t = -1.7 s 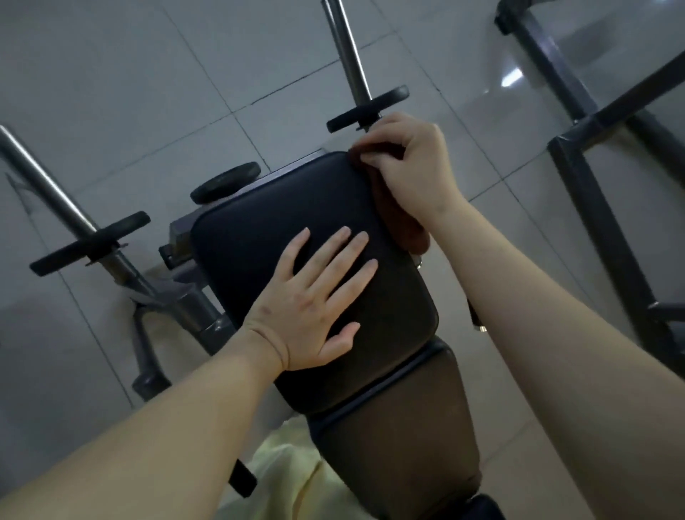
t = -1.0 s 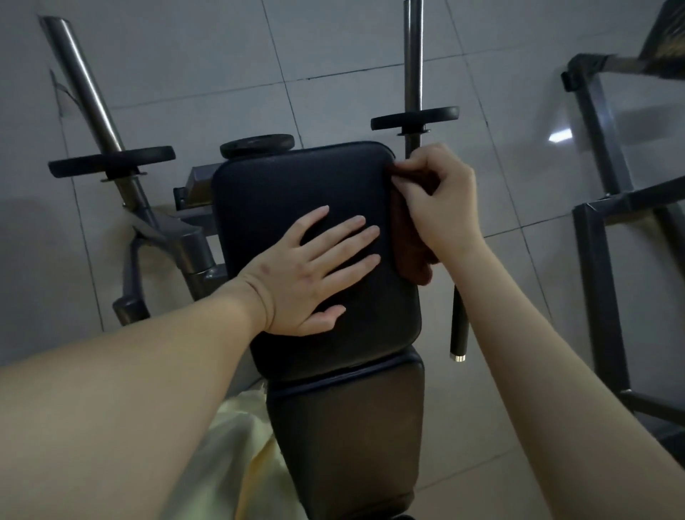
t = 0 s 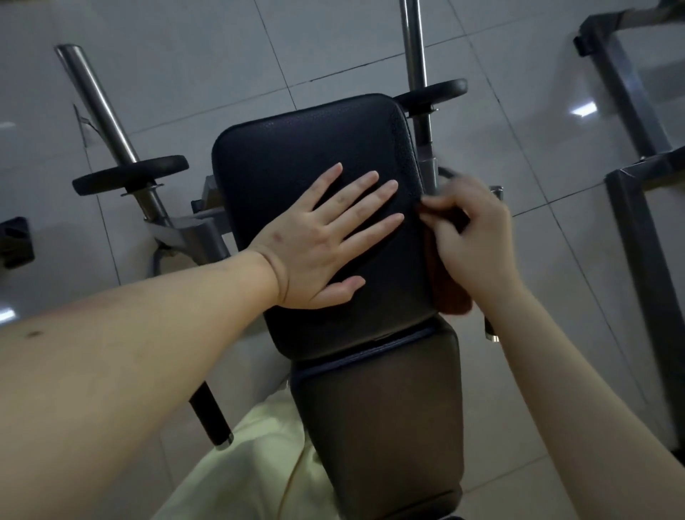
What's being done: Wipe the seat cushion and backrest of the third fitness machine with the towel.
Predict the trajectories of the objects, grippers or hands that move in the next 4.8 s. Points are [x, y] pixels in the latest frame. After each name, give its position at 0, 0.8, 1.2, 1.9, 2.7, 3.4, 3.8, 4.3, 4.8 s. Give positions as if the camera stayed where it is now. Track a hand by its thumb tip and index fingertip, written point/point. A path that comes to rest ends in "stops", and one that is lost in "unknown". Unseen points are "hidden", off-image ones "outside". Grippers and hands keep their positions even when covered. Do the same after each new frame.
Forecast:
dark reddish-brown towel: [443, 273] [429, 205] [430, 230] [343, 197] [275, 117] [267, 129] [357, 106] [244, 129] [258, 277]
left hand: [365, 269]/[394, 204] [365, 268]/[394, 203] [363, 271]/[390, 205] [323, 170]/[364, 163] [266, 136]/[291, 103] [251, 133]/[280, 117] [357, 92]/[379, 87] [233, 129]/[254, 109] [259, 297]/[260, 257]
right hand: [424, 213]/[423, 213] [410, 134]/[411, 132] [415, 164]/[413, 162] [401, 124]/[391, 104] [345, 132]/[405, 125] [336, 126]/[407, 127] [339, 130]/[406, 128] [324, 133]/[387, 111] [280, 230]/[297, 167]

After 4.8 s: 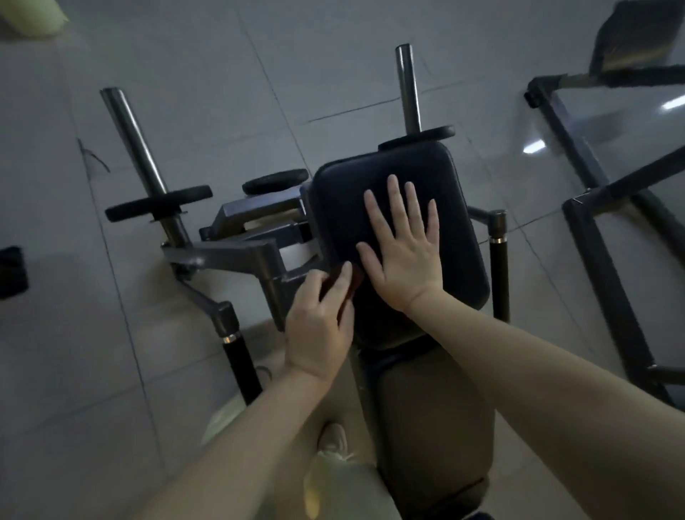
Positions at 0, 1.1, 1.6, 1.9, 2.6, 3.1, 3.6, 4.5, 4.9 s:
dark reddish-brown towel: [345, 281] [328, 217] [350, 303] [339, 257] [384, 278] hidden hidden hidden hidden
left hand: [346, 297]/[346, 265] [325, 229]/[320, 200] [353, 319]/[353, 282] [338, 268]/[338, 239] [424, 257]/[399, 179] unknown
right hand: [360, 242]/[372, 193] [362, 241]/[373, 192] [362, 242]/[371, 192] [363, 241]/[373, 192] [403, 244]/[381, 249] unknown

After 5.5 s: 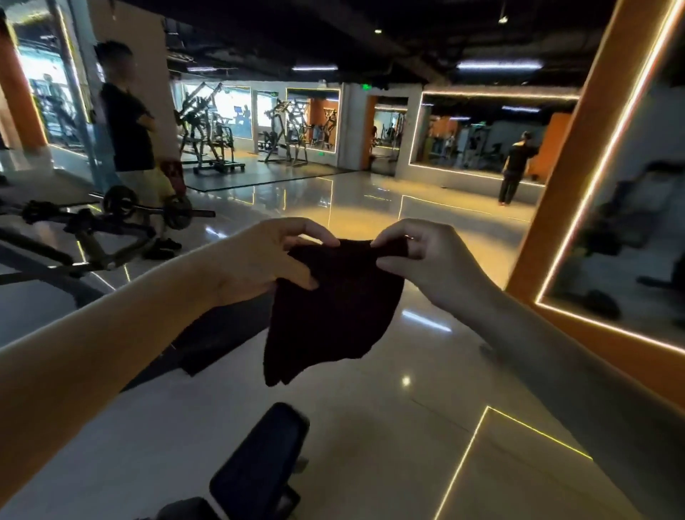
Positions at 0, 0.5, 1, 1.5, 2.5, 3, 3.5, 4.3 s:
dark reddish-brown towel: [334, 306] outside outside hidden hidden hidden outside hidden
left hand: [311, 291]/[338, 252] outside outside unknown
right hand: [375, 262]/[369, 247] outside outside unknown

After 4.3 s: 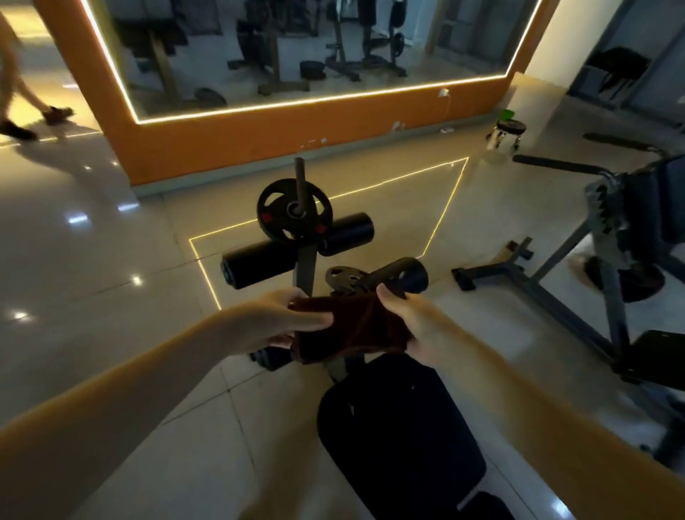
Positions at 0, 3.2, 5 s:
dark reddish-brown towel: [351, 326] [283, 335] hidden
left hand: [332, 324]/[324, 315] [277, 366]/[279, 321] unknown
right hand: [373, 291]/[365, 301] [277, 346]/[282, 323] unknown

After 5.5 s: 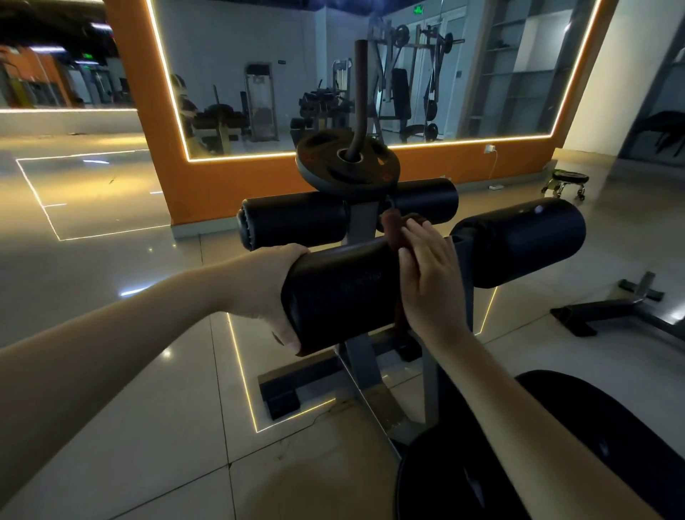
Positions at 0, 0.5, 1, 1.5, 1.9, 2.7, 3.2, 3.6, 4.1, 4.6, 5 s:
dark reddish-brown towel: hidden [377, 255] [337, 269] [452, 288] [607, 420] [492, 400] [506, 510] [477, 445] [486, 466] outside [471, 445]

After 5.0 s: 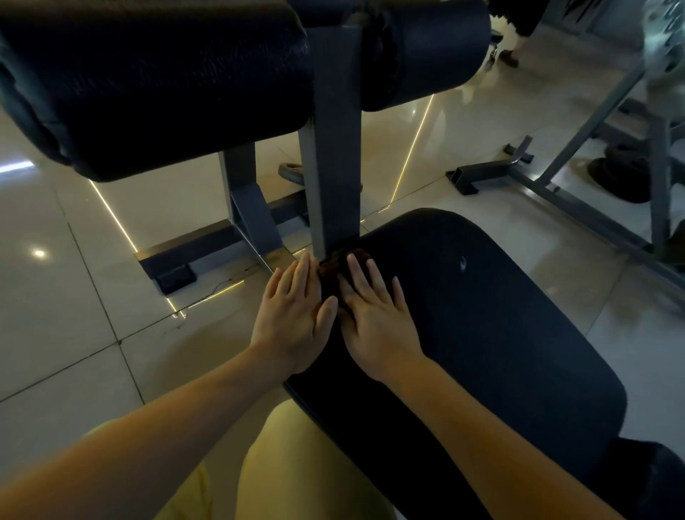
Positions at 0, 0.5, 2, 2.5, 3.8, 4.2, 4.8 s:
dark reddish-brown towel: [348, 274] [349, 286] [346, 263] [375, 324] [323, 290] [306, 303] [320, 280]
left hand: [333, 293]/[319, 253] [334, 292]/[317, 252] [335, 306]/[322, 260] [332, 308]/[319, 254] [361, 306]/[347, 256] [342, 341]/[333, 297] [333, 289]/[326, 241]
right hand: [334, 305]/[333, 267] [337, 318]/[338, 275] [336, 280]/[343, 238] [354, 377]/[355, 326] [388, 331]/[388, 282] stops

